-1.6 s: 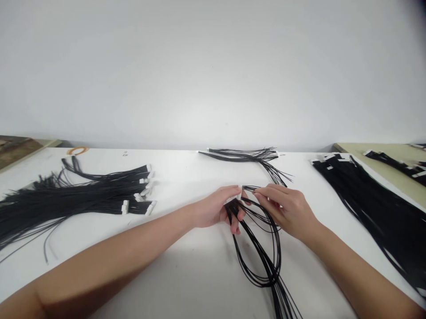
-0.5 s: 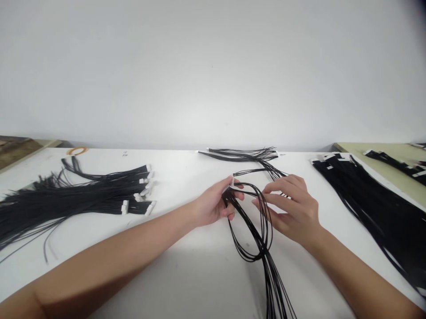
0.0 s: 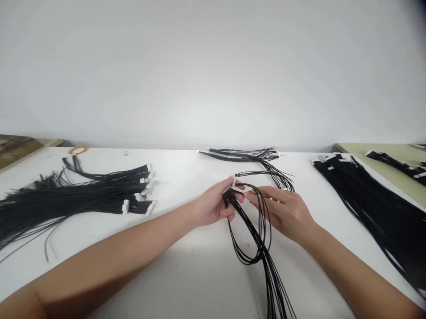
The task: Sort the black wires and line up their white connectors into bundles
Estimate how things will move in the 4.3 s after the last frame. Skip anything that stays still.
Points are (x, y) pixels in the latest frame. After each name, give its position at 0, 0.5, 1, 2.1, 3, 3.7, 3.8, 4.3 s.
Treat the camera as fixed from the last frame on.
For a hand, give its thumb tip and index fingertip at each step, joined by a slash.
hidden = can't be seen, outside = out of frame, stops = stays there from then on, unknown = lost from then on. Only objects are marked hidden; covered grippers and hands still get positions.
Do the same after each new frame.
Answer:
right hand: (260, 202)/(247, 198) (267, 197)/(249, 197) (254, 208)/(251, 210) (259, 205)/(251, 200) (302, 162)/(306, 168) (275, 183)/(279, 191) (275, 183)/(280, 191) (277, 183)/(285, 192)

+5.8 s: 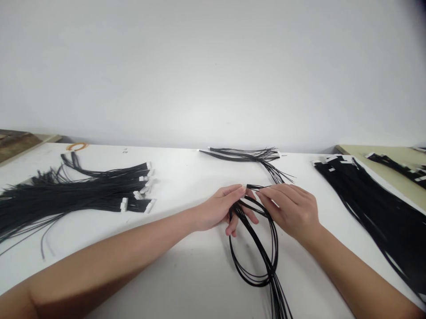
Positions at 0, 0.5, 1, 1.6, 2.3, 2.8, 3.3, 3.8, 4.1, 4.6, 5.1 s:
left hand: (244, 185)/(255, 200) (238, 179)/(248, 190) (234, 176)/(246, 184) (238, 179)/(251, 191) (238, 179)/(251, 190) (238, 179)/(251, 191) (237, 180)/(250, 190) stops
right hand: (262, 195)/(264, 198) (263, 191)/(267, 190) (250, 202)/(246, 204) (252, 204)/(243, 205) (258, 203)/(248, 202) (258, 203)/(254, 208) (256, 209)/(253, 211) (264, 205)/(257, 201) (299, 173)/(293, 171) (312, 164)/(310, 160) (277, 187)/(277, 188)

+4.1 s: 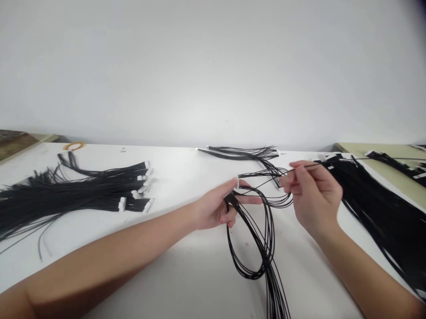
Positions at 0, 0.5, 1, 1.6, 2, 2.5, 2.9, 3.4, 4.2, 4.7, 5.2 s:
black wire harness with white connectors: (256, 235) (254, 233) (255, 234) (255, 235) (255, 237) (254, 237) (253, 240) (255, 246) (254, 233) stops
left hand: (237, 178)/(249, 187) (235, 177)/(245, 187) (234, 176)/(247, 187) (236, 178)/(248, 189) (238, 180)/(251, 193) (237, 180)/(249, 190) (240, 182)/(252, 192) (244, 186)/(256, 200) (234, 176)/(246, 186) stops
right hand: (298, 170)/(292, 169) (312, 162)/(310, 157) (276, 185)/(276, 186) (275, 183)/(273, 184) (275, 182)/(276, 183) (269, 188)/(270, 188) (266, 193)/(264, 193) (262, 196)/(261, 197) (254, 210)/(248, 210) (253, 210)/(248, 210) (260, 212)/(247, 210)

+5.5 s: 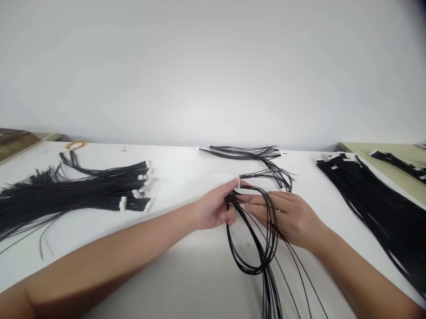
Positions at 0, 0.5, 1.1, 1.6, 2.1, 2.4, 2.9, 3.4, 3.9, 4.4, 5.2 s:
right hand: (261, 212)/(246, 208) (262, 209)/(250, 204) (263, 208)/(255, 209) (259, 207)/(255, 208) (259, 208)/(253, 204) (256, 209)/(253, 210) (257, 211)/(242, 211) (284, 188)/(278, 185) (325, 154)/(320, 159) (290, 177)/(295, 187) (285, 179)/(294, 190)

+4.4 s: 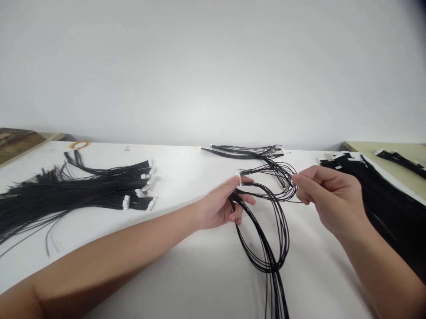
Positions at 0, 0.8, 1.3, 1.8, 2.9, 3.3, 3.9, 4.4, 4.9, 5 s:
black wire harness with white connectors: (261, 230) (261, 230) (262, 232) (264, 233) (264, 241) (264, 242) (266, 249) (263, 233) (267, 246) (268, 250)
left hand: (238, 174)/(251, 183) (238, 174)/(250, 181) (237, 174)/(249, 181) (239, 176)/(252, 183) (246, 181)/(257, 195) (246, 181)/(257, 196) (250, 187)/(259, 200) (230, 170)/(241, 176) (232, 180)/(247, 188) (232, 181)/(247, 191)
right hand: (294, 177)/(299, 186) (289, 179)/(298, 190) (286, 181)/(304, 194) (283, 183)/(302, 195) (272, 193)/(269, 193) (271, 192)/(269, 193) (268, 194)/(263, 196) (275, 193)/(273, 194) (256, 213)/(246, 212) (256, 215)/(245, 214)

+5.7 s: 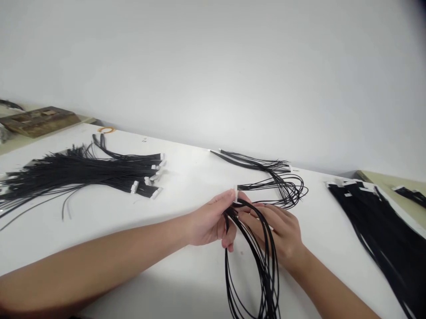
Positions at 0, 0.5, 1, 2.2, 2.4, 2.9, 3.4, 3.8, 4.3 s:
black wire harness with white connectors: (254, 248) (256, 251) (258, 255) (255, 250) (255, 250) (257, 247) (255, 248) (258, 258) (259, 264)
left hand: (234, 188)/(248, 205) (235, 188)/(249, 207) (234, 186)/(246, 200) (233, 185)/(243, 195) (234, 185)/(244, 196) (234, 185)/(243, 196) (234, 185)/(246, 197) (242, 191)/(250, 205) (242, 196)/(252, 211)
right hand: (247, 218)/(241, 217) (252, 220)/(249, 214) (258, 226)/(255, 226) (288, 189)/(280, 184) (337, 173)/(318, 174) (286, 194)/(284, 189) (277, 199)/(277, 198) (271, 204)/(267, 203) (273, 207)/(266, 206)

